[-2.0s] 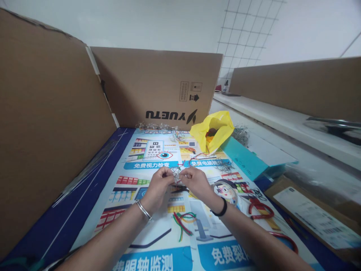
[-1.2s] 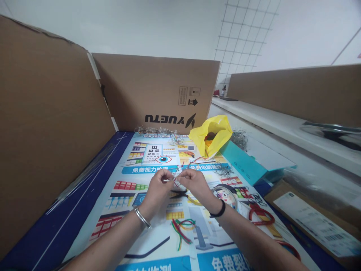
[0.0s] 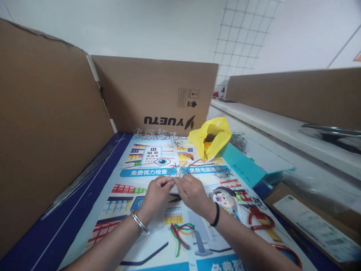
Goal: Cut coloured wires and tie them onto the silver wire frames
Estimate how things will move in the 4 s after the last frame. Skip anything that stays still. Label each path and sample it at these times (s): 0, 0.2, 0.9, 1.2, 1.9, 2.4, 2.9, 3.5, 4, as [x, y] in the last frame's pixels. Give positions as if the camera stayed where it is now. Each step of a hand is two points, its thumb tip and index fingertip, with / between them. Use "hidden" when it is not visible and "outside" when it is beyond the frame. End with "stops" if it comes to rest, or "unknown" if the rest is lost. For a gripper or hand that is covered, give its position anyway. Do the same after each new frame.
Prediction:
silver wire frame with coloured ties: [178, 174] [177, 173] [175, 175] [175, 175] [176, 176] [173, 175] [170, 175] [168, 174] [167, 172]
left hand: [176, 181]/[178, 182] [176, 183]/[176, 184] [176, 181]/[176, 185] [173, 180]/[173, 187] [176, 183]/[176, 188] [174, 181]/[172, 188] [171, 178]/[169, 188] [169, 177]/[168, 185] [173, 180]/[170, 188]
right hand: [179, 184]/[173, 180] [180, 186]/[172, 179] [178, 188]/[172, 179] [178, 190]/[171, 181] [175, 193]/[174, 196] [184, 184]/[178, 184] [182, 183]/[176, 181] [174, 192]/[169, 198] [180, 186]/[173, 181]

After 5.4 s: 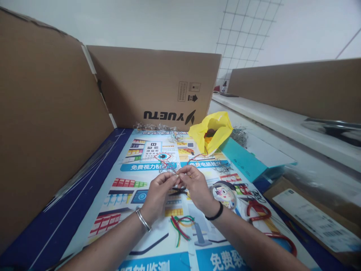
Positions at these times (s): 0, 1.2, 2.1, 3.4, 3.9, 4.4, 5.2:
left hand: [178, 177]/[179, 181] [174, 175]/[173, 182] [176, 179]/[178, 179] [172, 182]/[177, 178] [172, 181]/[175, 179] stops
right hand: [179, 174]/[180, 173] [180, 178]/[174, 178] stops

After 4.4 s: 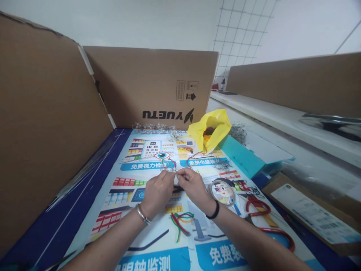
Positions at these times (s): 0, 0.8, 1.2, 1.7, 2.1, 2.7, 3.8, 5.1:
left hand: [171, 178]/[174, 176] [171, 177]/[176, 176] [171, 178]/[175, 176] [171, 178]/[172, 181] [174, 181]/[175, 184] [173, 180]/[174, 183] [173, 178]/[175, 182] [173, 177]/[176, 179]

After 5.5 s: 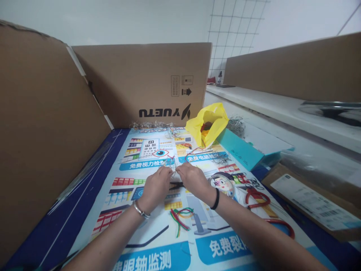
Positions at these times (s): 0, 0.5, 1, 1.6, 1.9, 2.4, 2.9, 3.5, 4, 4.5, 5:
left hand: [169, 173]/[171, 175] [171, 172]/[172, 179] [171, 171]/[171, 177] [171, 171]/[169, 173] [171, 172]/[169, 172] [169, 174]/[170, 174] [169, 174]/[172, 174] [167, 175]/[171, 177] [163, 177]/[169, 182] [165, 176]/[168, 178] [168, 175]/[166, 176]
right hand: [179, 171]/[177, 174] [178, 172]/[178, 176] [177, 173]/[178, 177] [175, 174]/[176, 178] [175, 174]/[176, 177] [178, 176]/[176, 178] [177, 176]/[176, 178] [177, 175]/[174, 179] [174, 174]/[172, 175] [175, 175]/[173, 178] [173, 177]/[172, 180]

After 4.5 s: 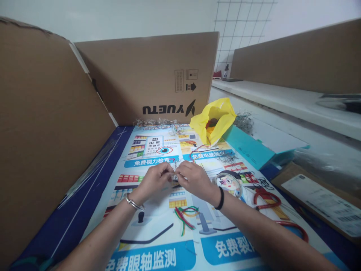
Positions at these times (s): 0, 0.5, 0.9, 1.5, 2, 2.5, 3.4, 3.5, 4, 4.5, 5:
left hand: [170, 174]/[173, 177] [173, 173]/[171, 174] [169, 175]/[174, 178] [171, 173]/[173, 176] [171, 173]/[174, 175] [165, 169]/[168, 171] [166, 179]/[166, 176] [168, 179]/[167, 176] [167, 174]/[171, 176] [168, 171]/[173, 173] [169, 174]/[177, 172]
right hand: [179, 173]/[177, 176] [178, 175]/[177, 178] [180, 169]/[173, 169] [178, 169]/[173, 170] [178, 170]/[175, 174] [182, 172]/[178, 175] [181, 171]/[177, 174] [181, 171]/[177, 174] [181, 172]/[177, 174] [180, 172]/[177, 175] [179, 173]/[176, 172]

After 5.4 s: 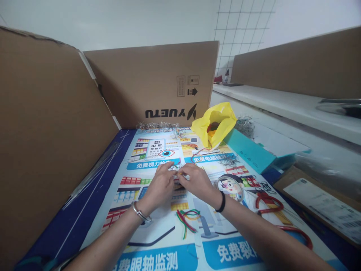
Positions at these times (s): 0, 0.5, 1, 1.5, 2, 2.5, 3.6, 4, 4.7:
left hand: [171, 176]/[180, 175] [172, 177]/[178, 179] [172, 174]/[176, 176] [168, 176]/[170, 179] [176, 174]/[173, 184] stops

